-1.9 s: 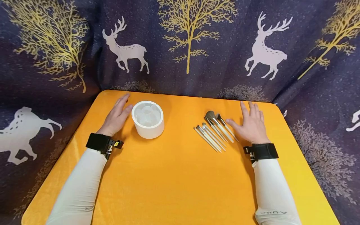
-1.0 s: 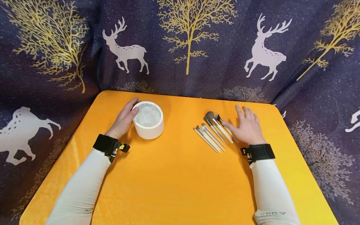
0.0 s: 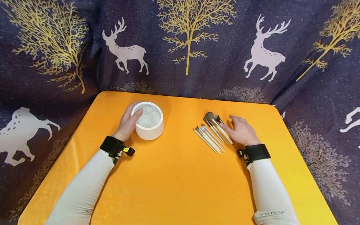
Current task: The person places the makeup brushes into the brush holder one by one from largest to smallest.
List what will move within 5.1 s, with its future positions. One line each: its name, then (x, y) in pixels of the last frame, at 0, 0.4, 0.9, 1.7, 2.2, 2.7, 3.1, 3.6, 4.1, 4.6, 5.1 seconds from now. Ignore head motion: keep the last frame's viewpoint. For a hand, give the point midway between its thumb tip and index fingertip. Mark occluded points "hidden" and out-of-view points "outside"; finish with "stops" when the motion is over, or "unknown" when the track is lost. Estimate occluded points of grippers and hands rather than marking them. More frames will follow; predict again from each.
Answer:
medium angled makeup brush: (224, 126) (224, 126) (224, 126) (225, 126) (225, 126) (225, 126) (226, 124) (227, 123) (226, 119) (226, 117) (222, 114)
right hand: (226, 120) (226, 121) (224, 126) (223, 127) (225, 127) (225, 128) (226, 126) (227, 123) (227, 119) (226, 117) (222, 116)

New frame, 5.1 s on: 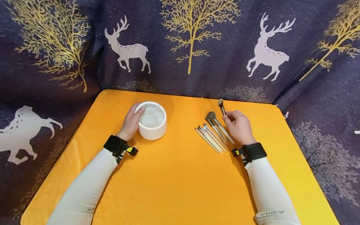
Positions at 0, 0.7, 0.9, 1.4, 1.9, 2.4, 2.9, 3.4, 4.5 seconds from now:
medium angled makeup brush: (224, 114) (219, 111) (216, 110) (210, 108) (200, 105) (191, 103) (183, 103) (176, 102) (166, 95)
right hand: (224, 116) (219, 113) (216, 113) (210, 111) (200, 107) (190, 106) (182, 105) (175, 104) (165, 98)

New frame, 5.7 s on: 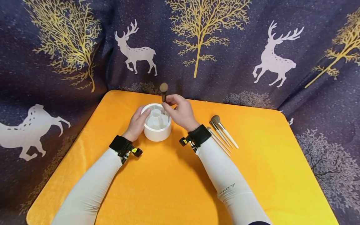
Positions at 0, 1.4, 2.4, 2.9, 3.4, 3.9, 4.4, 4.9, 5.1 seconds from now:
medium angled makeup brush: (164, 101) (167, 108) stops
right hand: (163, 103) (169, 100) (179, 106) (184, 108) (190, 110) (196, 111) (204, 111) (212, 112) (215, 113)

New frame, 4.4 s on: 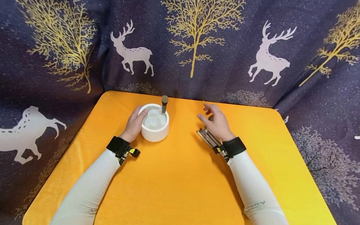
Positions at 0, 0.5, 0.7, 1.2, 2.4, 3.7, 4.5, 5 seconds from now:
right hand: (201, 110) (209, 111) (211, 112) (217, 113) (220, 124) (219, 127) (220, 126) (217, 124)

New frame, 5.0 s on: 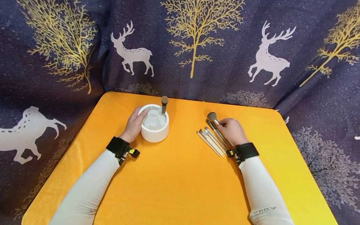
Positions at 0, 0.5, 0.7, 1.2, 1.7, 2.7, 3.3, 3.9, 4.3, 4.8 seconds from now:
large fluffy powder brush: (220, 126) (218, 124) (217, 124) (212, 123) (207, 120) (198, 117) (190, 114) (182, 111) (180, 109) (174, 104)
right hand: (217, 125) (216, 123) (214, 122) (209, 122) (205, 119) (196, 116) (188, 113) (181, 110) (177, 107) (172, 102)

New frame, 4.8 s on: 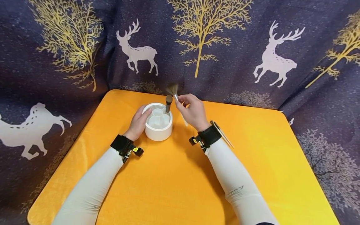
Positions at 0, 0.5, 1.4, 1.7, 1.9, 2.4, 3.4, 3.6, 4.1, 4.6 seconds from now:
large fluffy powder brush: (179, 104) (174, 99) (167, 95) (166, 95) (164, 99) (165, 108) stops
right hand: (177, 101) (173, 96) (167, 92) (165, 93) (164, 96) (166, 94) (179, 102) (182, 104) (187, 107) (188, 108)

